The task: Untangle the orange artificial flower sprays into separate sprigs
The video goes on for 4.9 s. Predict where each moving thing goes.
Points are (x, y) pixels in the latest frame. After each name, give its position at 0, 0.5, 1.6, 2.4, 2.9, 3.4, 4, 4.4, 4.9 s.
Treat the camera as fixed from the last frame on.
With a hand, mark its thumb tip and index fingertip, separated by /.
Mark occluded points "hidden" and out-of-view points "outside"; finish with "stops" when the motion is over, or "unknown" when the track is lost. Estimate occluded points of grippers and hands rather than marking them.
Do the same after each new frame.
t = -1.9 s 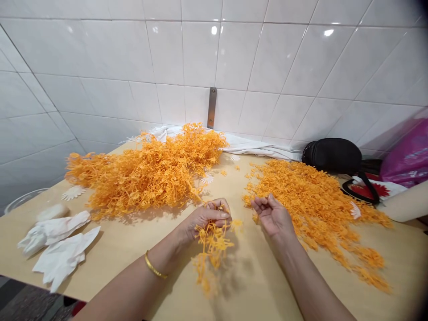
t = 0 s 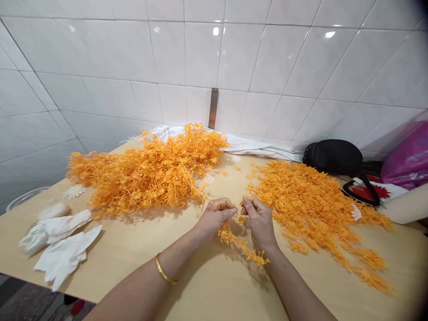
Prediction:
orange artificial flower spray: (239, 241) (232, 220) (222, 212) (234, 239) (246, 231) (241, 246) (223, 242) (209, 249) (211, 248)
left hand: (239, 208)/(232, 215) (229, 203)/(228, 206) (217, 190)/(222, 198) (218, 192)/(228, 187) (228, 199)/(228, 218) (239, 214)/(238, 216) (228, 215)/(227, 214) (229, 203)/(226, 211) (232, 205)/(229, 216)
right hand: (244, 198)/(242, 211) (259, 197)/(264, 189) (270, 196)/(269, 189) (226, 213)/(222, 219) (237, 206)/(238, 210) (227, 223)/(232, 231) (233, 210)/(237, 217) (231, 211)/(233, 216) (232, 207)/(234, 216)

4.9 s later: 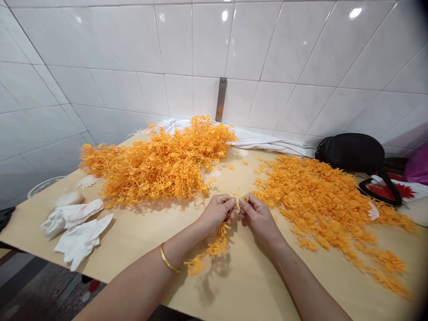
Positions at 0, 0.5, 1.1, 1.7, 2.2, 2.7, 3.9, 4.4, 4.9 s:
orange artificial flower spray: (218, 241) (219, 228) (237, 237) (243, 239) (240, 240) (217, 233) (234, 195) (227, 190) (235, 190)
left hand: (240, 199)/(237, 210) (225, 183)/(226, 190) (229, 188)/(229, 200) (235, 200)/(230, 203) (239, 204)/(233, 207) (231, 194)/(226, 198) (244, 206)/(235, 209) (242, 202)/(237, 209) (245, 202)/(234, 210)
right hand: (240, 201)/(242, 210) (259, 194)/(259, 188) (233, 213)/(235, 218) (233, 217)/(231, 211) (237, 203)/(241, 214) (273, 193)/(270, 192) (250, 197)/(248, 207) (285, 189)/(280, 191) (242, 202)/(247, 211)

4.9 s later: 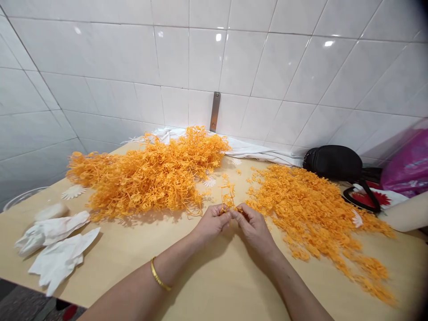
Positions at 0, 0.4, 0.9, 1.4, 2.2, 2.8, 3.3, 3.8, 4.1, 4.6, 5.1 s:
orange artificial flower spray: (229, 200) (227, 205) (231, 210) (217, 210) (229, 205) (229, 205) (231, 209) (233, 208) (224, 205) (228, 211) (225, 215)
left hand: (238, 212)/(228, 220) (234, 215)/(230, 222) (235, 219)/(235, 222) (227, 204)/(226, 209) (239, 216)/(239, 215) (232, 215)/(229, 220) (232, 219)/(226, 223) (235, 213)/(228, 221) (228, 209)/(220, 210) (240, 221)/(234, 219) (225, 205)/(224, 206)
right hand: (236, 212)/(241, 221) (281, 196)/(280, 206) (250, 206)/(247, 205) (246, 208)/(247, 210) (237, 208)/(236, 213) (237, 212)/(237, 211) (233, 215)/(236, 218) (235, 209)/(237, 217) (259, 200)/(258, 199) (233, 214)/(234, 212) (228, 214)/(229, 219)

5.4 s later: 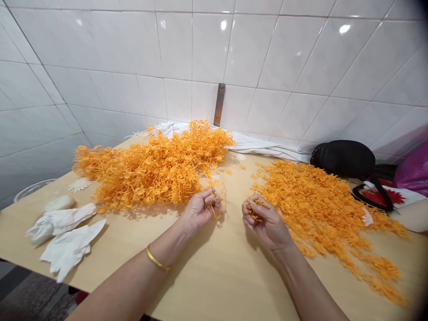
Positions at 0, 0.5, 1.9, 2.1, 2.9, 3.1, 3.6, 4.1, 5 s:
orange artificial flower spray: (215, 198) (234, 208) (238, 214) (240, 220) (243, 223) (247, 230) (247, 228) (227, 225) (227, 250)
left hand: (217, 191)/(215, 193) (237, 203)/(234, 207) (233, 206)/(233, 208) (234, 211)/(231, 212) (240, 212)/(236, 216) (242, 213)/(237, 217) (249, 211)/(243, 217) (226, 212)/(222, 222) outside
right hand: (248, 203)/(250, 208) (244, 204)/(240, 204) (249, 200)/(246, 204) (243, 205)/(240, 199) (236, 210)/(236, 213) (240, 205)/(241, 213) (248, 200)/(248, 208) (292, 204)/(290, 198) (203, 214)/(202, 211)

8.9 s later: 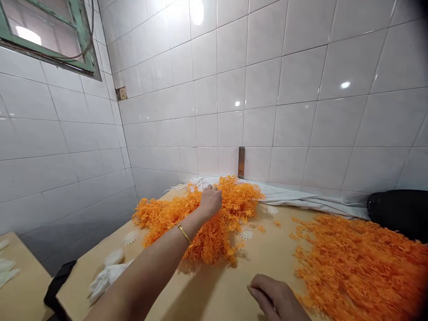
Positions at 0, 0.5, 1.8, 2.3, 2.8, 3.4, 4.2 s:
small orange flower sprig: hidden hidden hidden (258, 223) (313, 238) hidden hidden
left hand: (221, 198)/(220, 200) (219, 186)/(223, 185) (197, 200)/(201, 197) (207, 218)/(205, 210) (208, 221)/(208, 215) (222, 225)/(217, 212) (224, 218)/(220, 221)
right hand: (249, 283)/(255, 302) (261, 273)/(269, 292) (211, 245)/(211, 230) (257, 218)/(262, 225) (318, 228)/(323, 236) (283, 249)/(275, 246) (244, 264)/(243, 263)

